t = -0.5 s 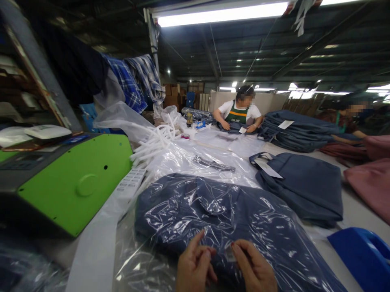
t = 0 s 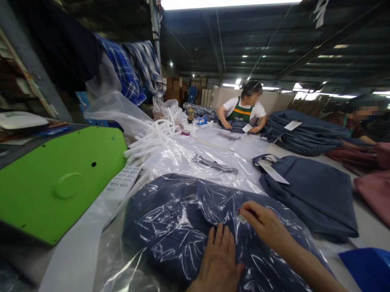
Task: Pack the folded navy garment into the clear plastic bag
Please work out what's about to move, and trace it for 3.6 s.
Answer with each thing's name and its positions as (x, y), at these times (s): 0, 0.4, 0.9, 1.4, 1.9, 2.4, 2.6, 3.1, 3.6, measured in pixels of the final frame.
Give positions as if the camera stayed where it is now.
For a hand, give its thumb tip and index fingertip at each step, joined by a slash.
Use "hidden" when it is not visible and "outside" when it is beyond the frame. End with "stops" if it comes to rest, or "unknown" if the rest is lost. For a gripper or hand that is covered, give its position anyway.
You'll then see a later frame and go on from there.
small white label sticker: (242, 217) (225, 209) (217, 211) (216, 212) (214, 213) (214, 211) (214, 211) (213, 214) (217, 215)
navy garment in clear plastic bag: (216, 231) (216, 231) (216, 231) (216, 231) (216, 231) (216, 231) (216, 231) (216, 231) (229, 238)
left hand: (248, 264)/(234, 234) (247, 264)/(234, 240) (242, 264)/(234, 242) (246, 264)/(233, 242) (243, 266)/(233, 242) (243, 263)/(233, 242) (243, 264)/(234, 243) (246, 261)/(233, 240) (239, 276)/(234, 261)
right hand: (240, 209)/(242, 218) (223, 203)/(228, 210) (215, 208)/(218, 212) (214, 208)/(217, 212) (213, 212)/(215, 213) (217, 215)/(213, 216) (217, 223)/(212, 217) (217, 227)/(211, 219) (249, 260)/(239, 245)

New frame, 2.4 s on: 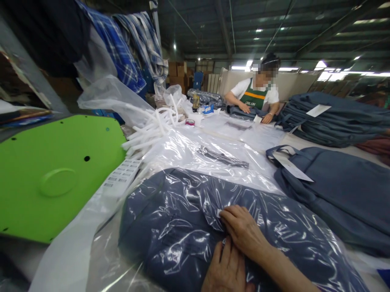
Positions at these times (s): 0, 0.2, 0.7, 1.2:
navy garment in clear plastic bag: (221, 231) (221, 231) (221, 231) (242, 259)
left hand: (257, 281)/(243, 251) (257, 284)/(244, 252) (259, 274)/(244, 248) (251, 291)/(244, 274)
right hand: (224, 217)/(220, 218) (224, 228)/(219, 220) (224, 232)/(217, 221) (264, 279)/(251, 257)

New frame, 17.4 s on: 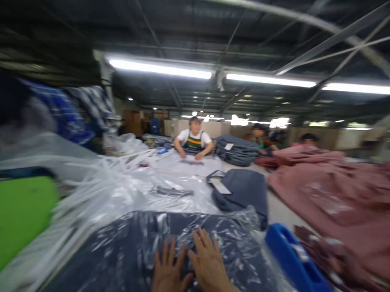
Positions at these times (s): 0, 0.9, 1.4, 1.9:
navy garment in clear plastic bag: (174, 251) (167, 251) (174, 240) (172, 250)
left hand: (193, 265)/(194, 243) (91, 234)/(89, 246) (113, 210)/(111, 217) (99, 215)/(95, 220)

